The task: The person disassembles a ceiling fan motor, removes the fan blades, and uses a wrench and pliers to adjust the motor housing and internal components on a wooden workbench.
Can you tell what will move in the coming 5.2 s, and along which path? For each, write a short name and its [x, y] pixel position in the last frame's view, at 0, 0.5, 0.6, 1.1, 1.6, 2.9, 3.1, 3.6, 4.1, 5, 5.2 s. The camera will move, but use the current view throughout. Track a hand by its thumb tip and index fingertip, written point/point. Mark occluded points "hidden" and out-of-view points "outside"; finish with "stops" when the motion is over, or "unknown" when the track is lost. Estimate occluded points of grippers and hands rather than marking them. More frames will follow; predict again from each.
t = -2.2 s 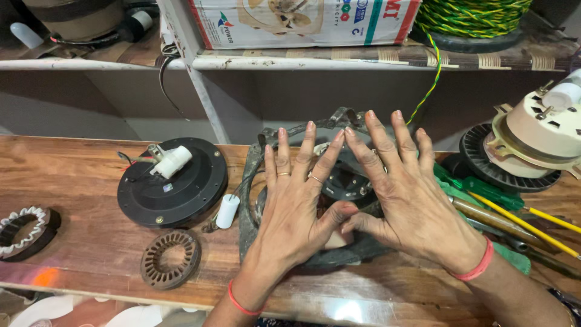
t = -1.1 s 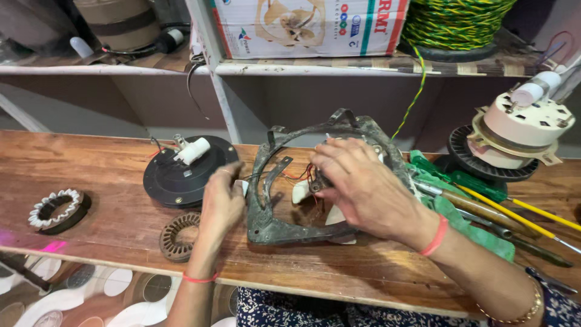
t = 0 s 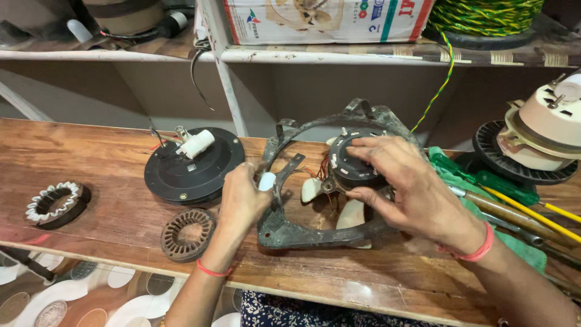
dusty dark metal fan frame: [338, 179] [344, 178] [346, 179] [345, 175] [337, 173] [147, 183] [150, 185] [158, 180] stops
white cylindrical capacitor with wires: [267, 182] [289, 200] [289, 200] [289, 200] [289, 200] [289, 200] [289, 200] [289, 200] [289, 200] [289, 200] hidden
left hand: [277, 185]/[264, 166] [280, 165]/[289, 170] [274, 162]/[291, 175] [287, 173]/[287, 189] [259, 188]/[263, 194] [87, 190]/[91, 202] [96, 195]/[95, 204] [137, 198]/[99, 190] [293, 214]/[299, 186] [345, 151]/[357, 156] [346, 146]/[362, 153]
right hand: [352, 196]/[352, 152] [419, 144]/[421, 124] [423, 149]/[431, 136] [424, 153]/[430, 143] [459, 142]/[454, 130] [431, 153]/[427, 146] [407, 165]/[404, 156] [402, 168]/[408, 155] [402, 176]/[409, 164] [388, 190]/[395, 176] [397, 186]/[395, 166]

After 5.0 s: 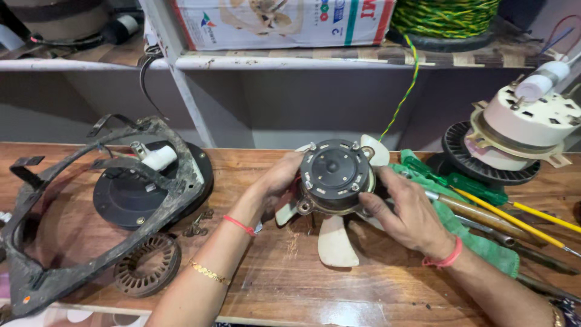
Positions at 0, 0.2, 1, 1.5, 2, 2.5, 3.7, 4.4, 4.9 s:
black fan motor with cream blades: [336, 179] [337, 176] [341, 183] [340, 194] [341, 200] [334, 201] [334, 183] stops
white cylindrical capacitor with wires: [259, 225] hidden hidden hidden [278, 155] [280, 159] [324, 147] [322, 146] [343, 148]
left hand: [317, 154]/[330, 159] [318, 149]/[335, 156] [333, 157]/[335, 139] [351, 203]/[355, 136] [352, 209]/[363, 165] [312, 225]/[291, 210] [333, 213]/[319, 171] [297, 216]/[298, 178] [279, 192]/[285, 192]
right hand: [361, 195]/[368, 179] [370, 190]/[368, 169] [385, 221]/[357, 160] [353, 241]/[353, 170] [359, 231]/[358, 173] [388, 249]/[370, 164] [351, 219]/[357, 178] [392, 190]/[391, 165] [391, 214]/[394, 186]

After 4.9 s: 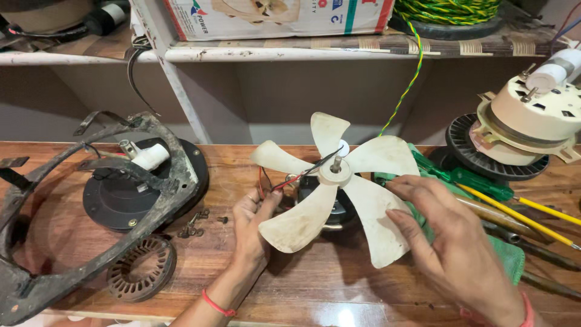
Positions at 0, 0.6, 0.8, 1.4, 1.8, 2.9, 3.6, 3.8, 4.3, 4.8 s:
black fan motor with cream blades: [331, 186] [337, 186] [335, 184] [335, 187] [333, 185] [333, 188] [333, 200] [333, 200] [334, 187] [334, 189]
white cylindrical capacitor with wires: [341, 148] [348, 152] [337, 145] [343, 149] [340, 147] [376, 125] [275, 168] [263, 182] [219, 177] hidden
left hand: [277, 192]/[282, 192] [285, 202]/[290, 190] [290, 215]/[295, 204] [291, 200]/[298, 189] [292, 204]/[300, 195] [291, 194]/[299, 185] [268, 210]/[223, 151] [260, 214]/[240, 165] [206, 181]/[207, 172] [239, 186]/[246, 163]
right hand: [393, 216]/[396, 187] [382, 230]/[382, 194] [392, 199]/[398, 184] [367, 129]/[360, 122] [354, 142]/[331, 139] [375, 127]/[373, 127] [257, 175]/[297, 161] [254, 200]/[280, 179] [373, 178]/[387, 152] [382, 198]/[387, 154]

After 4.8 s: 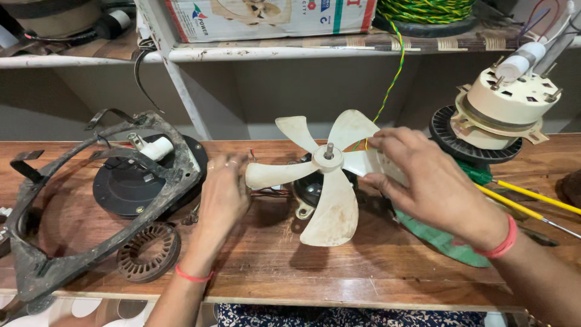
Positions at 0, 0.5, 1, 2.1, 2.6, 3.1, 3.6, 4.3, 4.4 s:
left hand: [238, 176]/[244, 154] [240, 188]/[239, 184] [305, 221]/[318, 171] [322, 229]/[283, 178] [336, 213]/[296, 159] [334, 213]/[308, 168] [335, 217]/[312, 169] [332, 210]/[310, 171] [333, 209]/[310, 168]
right hand: [368, 178]/[372, 140] [348, 138]/[341, 114] [331, 144]/[320, 121] [370, 112]/[397, 126] [368, 141]/[346, 115] [374, 132]/[355, 113] [343, 154]/[334, 130] [338, 157]/[339, 150] [336, 158]/[339, 150]

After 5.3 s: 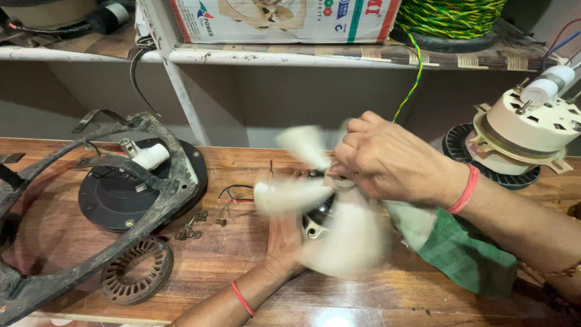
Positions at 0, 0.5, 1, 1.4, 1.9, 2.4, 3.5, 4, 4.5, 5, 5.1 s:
black fan motor with cream blades: [333, 193] [335, 191] [337, 190] [337, 189] [339, 189] [339, 189] [340, 173] [334, 171] [326, 185] [315, 191] [315, 188]
left hand: [334, 226]/[313, 183] [336, 226]/[315, 182] [340, 232]/[319, 176] [334, 232]/[330, 171] [322, 222]/[298, 153] [371, 249]/[331, 143] [340, 140]/[335, 143] [321, 130]/[315, 140] [291, 142]/[283, 152] [246, 211]/[237, 194] [325, 291]/[329, 280]
right hand: [340, 174]/[358, 167] [340, 157]/[380, 152] [379, 140]/[387, 128] [348, 214]/[324, 141] [346, 220]/[335, 137] [340, 222]/[344, 136] [360, 216]/[354, 182] [351, 197]/[347, 165] [341, 187]/[337, 174] [324, 196]/[336, 165] [327, 196]/[334, 166]

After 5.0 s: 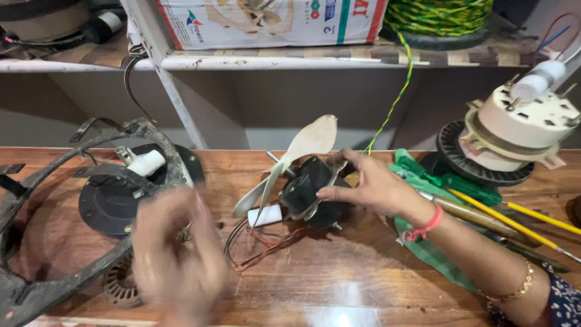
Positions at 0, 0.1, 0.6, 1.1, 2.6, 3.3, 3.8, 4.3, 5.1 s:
black fan motor with cream blades: [309, 187] [307, 184] [312, 184] [305, 180] [300, 181] [302, 179] [296, 177] [294, 175] [284, 170]
bent steel wrench: hidden hidden [426, 201] [426, 201] [399, 195] [401, 193] [393, 190] [389, 187] [388, 179]
left hand: [236, 209]/[227, 192] [318, 286]/[320, 275] [325, 225]/[284, 161] [311, 217]/[290, 159] [309, 219]/[286, 161] [308, 217]/[287, 159] [306, 215]/[282, 157] [308, 209]/[281, 153] [298, 207]/[271, 150]
right hand: [318, 192]/[330, 160] [321, 191]/[328, 161] [342, 208]/[337, 169] [335, 207]/[328, 172] [393, 204]/[399, 192] [376, 202]/[385, 196] [360, 207]/[360, 200] [354, 213]/[357, 204] [339, 204]/[351, 197]

